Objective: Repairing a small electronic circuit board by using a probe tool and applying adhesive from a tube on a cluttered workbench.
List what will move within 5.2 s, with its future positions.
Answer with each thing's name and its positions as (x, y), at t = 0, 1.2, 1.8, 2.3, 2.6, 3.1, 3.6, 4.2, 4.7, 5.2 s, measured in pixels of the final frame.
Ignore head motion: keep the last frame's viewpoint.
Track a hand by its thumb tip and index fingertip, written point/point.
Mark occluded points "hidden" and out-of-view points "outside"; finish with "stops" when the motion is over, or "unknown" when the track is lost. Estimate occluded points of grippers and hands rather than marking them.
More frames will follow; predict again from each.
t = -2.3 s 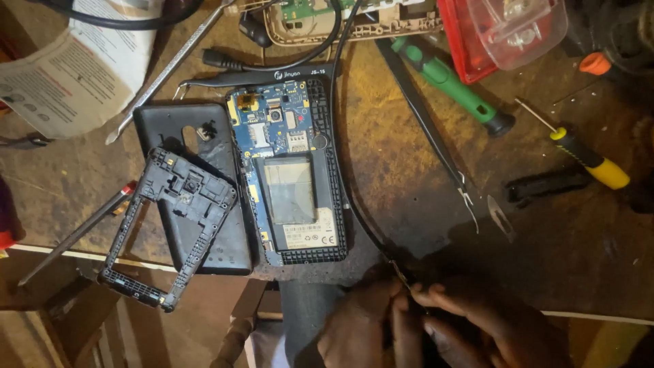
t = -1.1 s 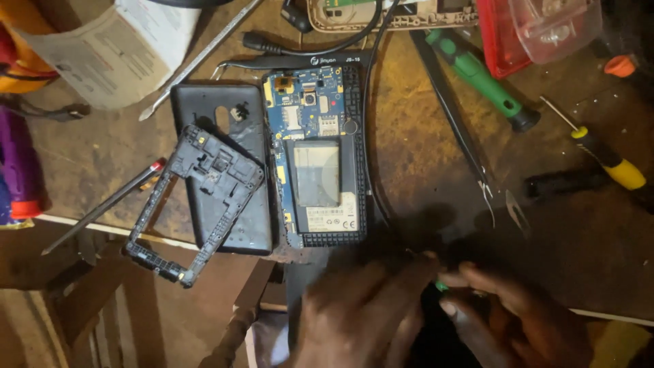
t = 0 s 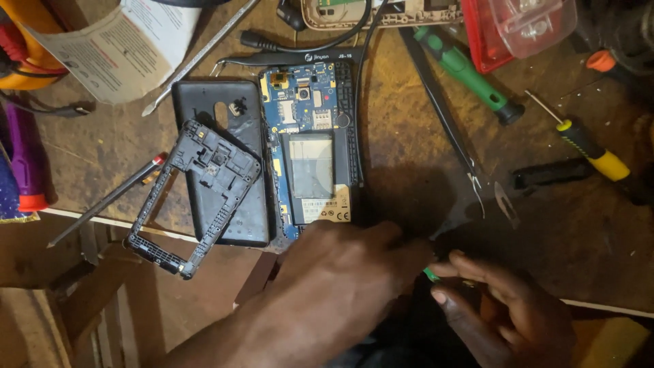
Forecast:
small green circuit board: (431, 274) (434, 258) (429, 263) (426, 258) (425, 256) (429, 253) (439, 257) stops
left hand: (397, 276)/(418, 263) (421, 293)/(414, 269) (431, 277)/(430, 270) (438, 271)/(437, 275) (437, 265)/(437, 276) (435, 269)/(434, 276) (429, 294)/(425, 283) (461, 338)/(462, 330) (450, 308)/(451, 314) (447, 308)/(446, 314)
right hand: (437, 290)/(451, 257) (462, 277)/(463, 252) (458, 283)/(458, 261) (453, 278)/(447, 259) (443, 266)/(436, 245) (449, 256)/(444, 251) (490, 284)/(472, 296) (474, 307)/(485, 324) (495, 342)/(472, 298) (459, 326)/(458, 306)

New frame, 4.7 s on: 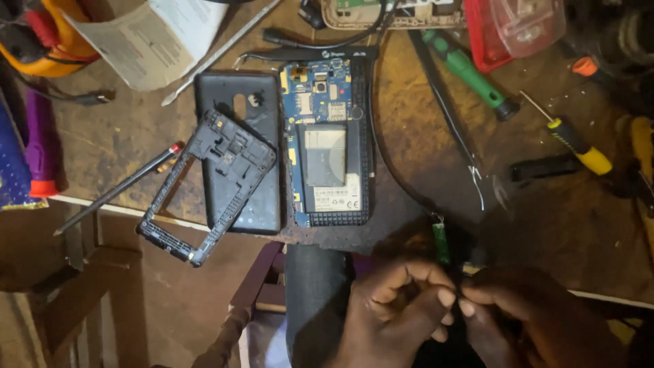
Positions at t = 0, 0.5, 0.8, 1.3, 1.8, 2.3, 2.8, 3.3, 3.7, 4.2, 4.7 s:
left hand: (451, 289)/(451, 295) (448, 290)/(447, 295) (447, 291)/(450, 294) (443, 298)/(445, 300) (451, 311)/(450, 303) (439, 295)/(443, 300) (442, 293)/(441, 298) (438, 297)/(447, 304) (443, 296)/(454, 302) (414, 191)/(415, 196) (424, 271)/(426, 249)
right hand: (490, 328)/(469, 286) (459, 305)/(458, 287) (456, 292)/(453, 284) (461, 296)/(451, 300) (470, 296)/(459, 295) (458, 300)/(448, 286) (459, 295)/(446, 284) (467, 301)/(452, 291) (491, 298)/(476, 306) (526, 282)/(515, 291) (497, 278)/(486, 279)

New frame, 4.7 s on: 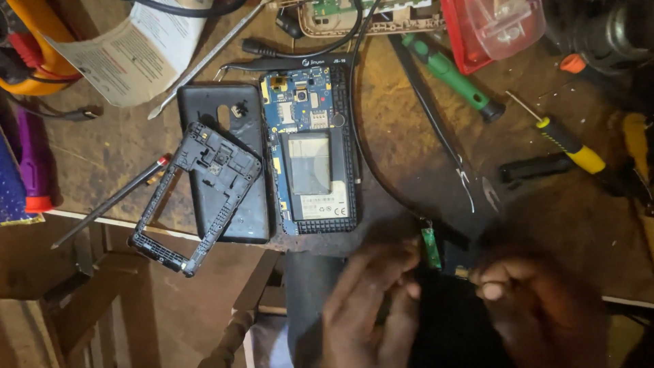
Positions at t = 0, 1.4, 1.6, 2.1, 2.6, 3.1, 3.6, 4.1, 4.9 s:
small green circuit board: (430, 247) (445, 234) (447, 235) (451, 242) (450, 243) (449, 247) (450, 247) (449, 248) (448, 253)
thin black cable: (354, 135) (363, 135) (365, 135) (371, 135) (374, 134) (376, 137) (370, 137) stops
left hand: (411, 282)/(414, 259) (451, 263)/(435, 217) (454, 257)/(437, 222) (433, 244)/(441, 224) (425, 246)/(439, 227) (425, 246)/(439, 228) (426, 244)/(440, 226) (426, 243)/(442, 225) (426, 248)/(447, 222)
right hand: (490, 286)/(482, 286) (482, 247)/(474, 236) (481, 247)/(472, 244) (475, 239)/(470, 228) (468, 242)/(465, 225) (467, 238)/(469, 218) (466, 231)/(464, 218) (463, 233)/(464, 218) (462, 235)/(465, 217)

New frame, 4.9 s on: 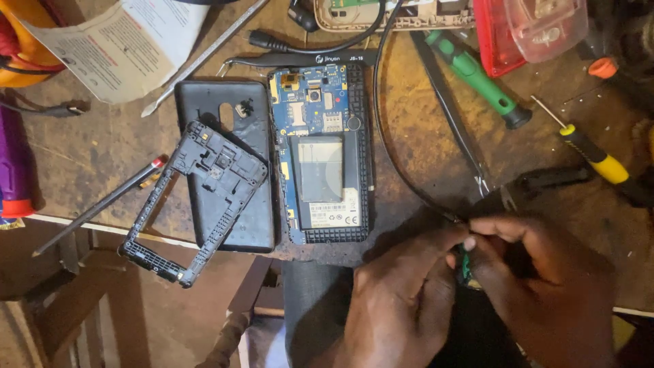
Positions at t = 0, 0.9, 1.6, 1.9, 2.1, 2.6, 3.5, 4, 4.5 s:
black straight tweezers: (448, 110) (448, 110) (448, 110) (448, 110) (448, 110) (448, 110) (448, 110) (481, 122) hidden
right hand: (474, 242)/(478, 223) (473, 242)/(474, 222) (481, 244)/(476, 225) (479, 247)/(478, 224) (479, 247)/(475, 227) (480, 241)/(479, 221) (497, 211)/(501, 177) (514, 189)/(518, 132) (600, 288)/(568, 257)

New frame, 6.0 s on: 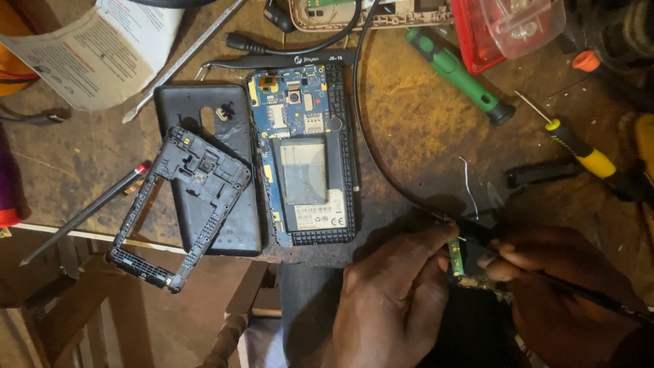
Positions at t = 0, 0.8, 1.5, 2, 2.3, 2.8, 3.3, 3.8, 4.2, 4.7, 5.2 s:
small green circuit board: (456, 257) (452, 250) (445, 244) stops
black straight tweezers: (557, 280) (553, 283) (509, 285) (515, 283) (515, 279) (519, 269) (518, 267) (527, 258) (528, 268) (524, 261) (530, 262)
left hand: (441, 262)/(456, 226) (432, 276)/(439, 225) (394, 281)/(398, 235) (394, 283)/(399, 239) (395, 283)/(400, 239) (395, 284)/(402, 241) (396, 285)/(400, 241) (394, 284)/(401, 241) (396, 279)/(403, 236) (393, 281)/(401, 236) (392, 286)/(401, 240)
right hand: (508, 262)/(504, 258) (491, 262)/(514, 260) (465, 262)/(455, 259) (463, 248)/(466, 247) (456, 249)/(471, 243) (473, 246)/(470, 237) (491, 238)/(472, 236) (470, 235)/(487, 231) (479, 251)/(491, 239) (474, 236)/(482, 235) (474, 243)/(494, 239)

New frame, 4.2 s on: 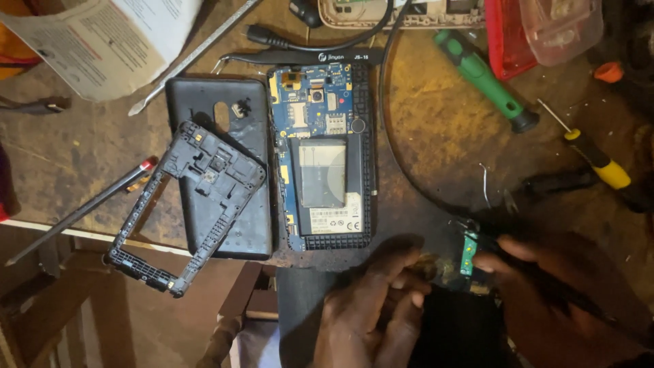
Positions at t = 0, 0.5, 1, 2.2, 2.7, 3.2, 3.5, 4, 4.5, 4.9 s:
small green circuit board: (468, 255) (468, 255) (468, 255) (468, 253) (475, 250) (483, 253) stops
black straight tweezers: (542, 277) (542, 270) (545, 272) (544, 272) (567, 274) (574, 283) stops
left hand: (418, 288)/(420, 243) (415, 290)/(419, 243) (416, 295)/(418, 247) (452, 311)/(466, 246) (464, 301)/(470, 250) (472, 306)/(478, 257) (476, 304)/(480, 255) (473, 301)/(477, 254) stops
right hand: (491, 259)/(504, 247) (489, 244)/(498, 244) (487, 251)/(509, 247) (486, 248)/(500, 242) (544, 268)/(551, 254) (527, 273)/(546, 266) (542, 274)/(555, 273) (527, 272)/(547, 267) (537, 281)/(535, 273) (525, 272)/(541, 266)

